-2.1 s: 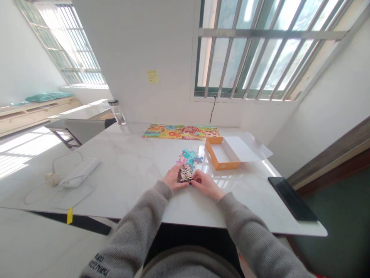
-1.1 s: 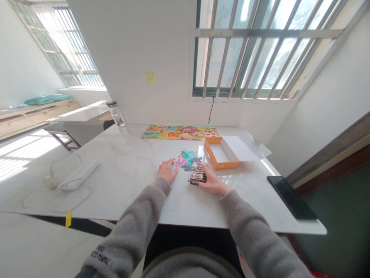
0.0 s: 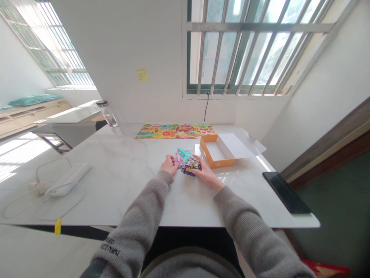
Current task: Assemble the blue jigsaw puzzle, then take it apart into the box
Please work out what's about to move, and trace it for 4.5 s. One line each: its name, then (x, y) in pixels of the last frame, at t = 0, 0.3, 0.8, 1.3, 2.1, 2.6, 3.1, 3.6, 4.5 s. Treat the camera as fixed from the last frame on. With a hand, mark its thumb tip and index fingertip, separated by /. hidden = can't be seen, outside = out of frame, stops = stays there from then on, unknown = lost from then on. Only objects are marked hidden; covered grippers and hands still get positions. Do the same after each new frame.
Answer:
pink and teal jigsaw pieces: (178, 160) (178, 160) (176, 161) (175, 160) (179, 169) (178, 167) (179, 167) (180, 165) (187, 172)
left hand: (179, 164)/(174, 160) (178, 158)/(174, 158) (175, 160)/(175, 157) (173, 159)/(172, 157) (181, 167)/(181, 163) (179, 164)/(177, 163) (179, 172)/(182, 168) (182, 168)/(179, 165) (189, 176)/(185, 175)
right hand: (191, 171)/(193, 156) (190, 173)/(192, 157) (190, 174)/(191, 158) (191, 175)/(190, 159) (191, 173)/(193, 158) (191, 172)/(193, 158) (192, 170)/(195, 157) (192, 175)/(194, 164) (189, 181)/(193, 160)

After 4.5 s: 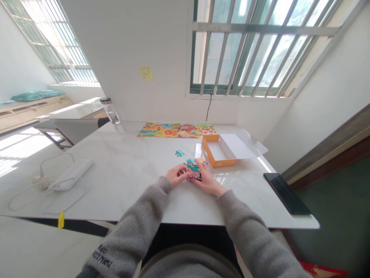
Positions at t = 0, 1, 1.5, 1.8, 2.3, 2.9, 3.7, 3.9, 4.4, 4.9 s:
stack of jigsaw pieces: (194, 170) (192, 175) (190, 174) (191, 174) (194, 175) (188, 165) (190, 170) (190, 170) (190, 173) (185, 175)
yellow-orange jigsaw piece: (180, 172) (180, 172) (180, 172) (177, 172) (173, 172) (168, 172) (174, 174) (179, 171) hidden hidden
left hand: (191, 175)/(187, 174) (189, 182)/(186, 170) (193, 180)/(190, 161) (183, 172)/(181, 158) (174, 177)/(173, 169) (173, 174)/(168, 174) (180, 174)/(178, 170) (180, 171)/(179, 168) (182, 174)/(186, 173) (183, 183)/(184, 162)
right hand: (191, 179)/(195, 159) (197, 185)/(190, 163) (193, 185)/(190, 161) (191, 183)/(191, 159) (193, 183)/(193, 161) (187, 172)/(188, 153) (190, 178)/(191, 156) (189, 179)/(190, 157) (189, 183)/(188, 159) (185, 188)/(185, 161)

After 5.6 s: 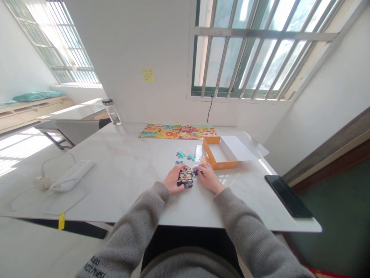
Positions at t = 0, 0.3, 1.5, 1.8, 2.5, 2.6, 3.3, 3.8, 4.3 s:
stack of jigsaw pieces: (186, 177) (185, 176) (186, 177) (187, 176) (189, 174) (190, 173) (194, 171) stops
blue jigsaw piece: (179, 163) (179, 163) (179, 163) (179, 163) (179, 163) (179, 163) (177, 168) (188, 177) hidden
left hand: (182, 185)/(186, 167) (182, 184)/(185, 166) (183, 187)/(187, 165) (185, 187)/(188, 164) (186, 186)/(188, 163) (183, 182)/(184, 160) (178, 171)/(179, 164) (189, 180)/(185, 180) (192, 184)/(190, 162)
right hand: (198, 171)/(194, 168) (198, 175)/(197, 166) (191, 187)/(188, 166) (193, 169)/(192, 158) (189, 184)/(188, 160) (190, 183)/(189, 159) (193, 179)/(194, 158) stops

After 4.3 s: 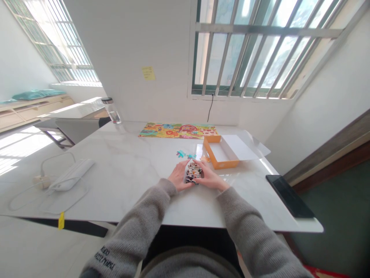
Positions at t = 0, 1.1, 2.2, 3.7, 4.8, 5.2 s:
stack of jigsaw pieces: (194, 172) (184, 169) (183, 169) (182, 168) (181, 167) (175, 166)
teal jigsaw piece: (191, 156) (191, 156) (191, 156) (192, 157) (188, 171) hidden
left hand: (193, 184)/(191, 162) (188, 178)/(182, 159) (185, 180)/(183, 159) (183, 177)/(181, 158) (184, 178)/(180, 157) (177, 176)/(173, 157)
right hand: (195, 180)/(193, 160) (198, 166)/(199, 156) (200, 169)/(198, 167) (196, 159)/(196, 155) (189, 173)/(189, 171) (187, 158)/(189, 154)

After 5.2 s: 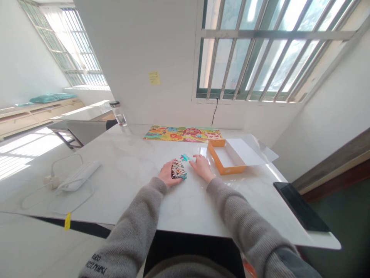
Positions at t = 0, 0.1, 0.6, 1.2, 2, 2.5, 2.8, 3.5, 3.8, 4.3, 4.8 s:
stack of jigsaw pieces: (179, 170) (179, 170) (179, 170) (180, 169) (181, 171) (185, 174) (184, 174) (183, 171) (180, 169) (191, 158) (191, 163)
orange puzzle box with white lid: (226, 158) (226, 158) (226, 158) (226, 158) (226, 158) (226, 158) (226, 158) (208, 160) (202, 169) stops
teal jigsaw piece: (184, 158) (184, 158) (188, 158) (203, 162) hidden hidden hidden hidden hidden hidden hidden
left hand: (181, 180)/(177, 160) (181, 180)/(177, 161) (182, 180)/(178, 160) (182, 178)/(178, 160) (183, 181)/(178, 159) (186, 185)/(184, 161) (185, 184)/(183, 160) (184, 182)/(180, 158) (181, 181)/(178, 155) (192, 170)/(190, 145) (192, 174)/(191, 154)
right hand: (191, 162)/(193, 158) (186, 160)/(191, 156) (192, 157)/(192, 156) (200, 163)/(203, 153) (189, 179)/(183, 171) (186, 189)/(185, 163) (197, 170)/(197, 156) (222, 174)/(215, 174) (223, 180)/(216, 177) (196, 172)/(194, 147) (193, 177)/(190, 151)

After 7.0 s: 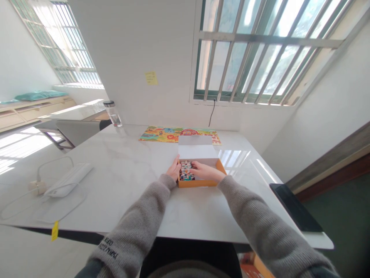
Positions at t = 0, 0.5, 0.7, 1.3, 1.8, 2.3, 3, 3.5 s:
stack of jigsaw pieces: (186, 171) (186, 171) (187, 170) (186, 171) (186, 171) (186, 170) (201, 165) hidden
orange puzzle box with white lid: (201, 172) (201, 173) (201, 172) (201, 173) (201, 172) (202, 172) (215, 174) hidden
left hand: (180, 164)/(179, 156) (180, 164)/(179, 156) (180, 164)/(178, 156) (180, 164)/(179, 156) (180, 164)/(180, 156) (181, 164)/(179, 155) (183, 166)/(183, 160) (186, 172)/(189, 168)
right hand: (190, 171)/(190, 168) (189, 172)/(188, 167) (192, 173)/(192, 167) (191, 177)/(194, 181) (193, 177)/(195, 182) (224, 158)/(221, 154) (235, 169)/(232, 160) unknown

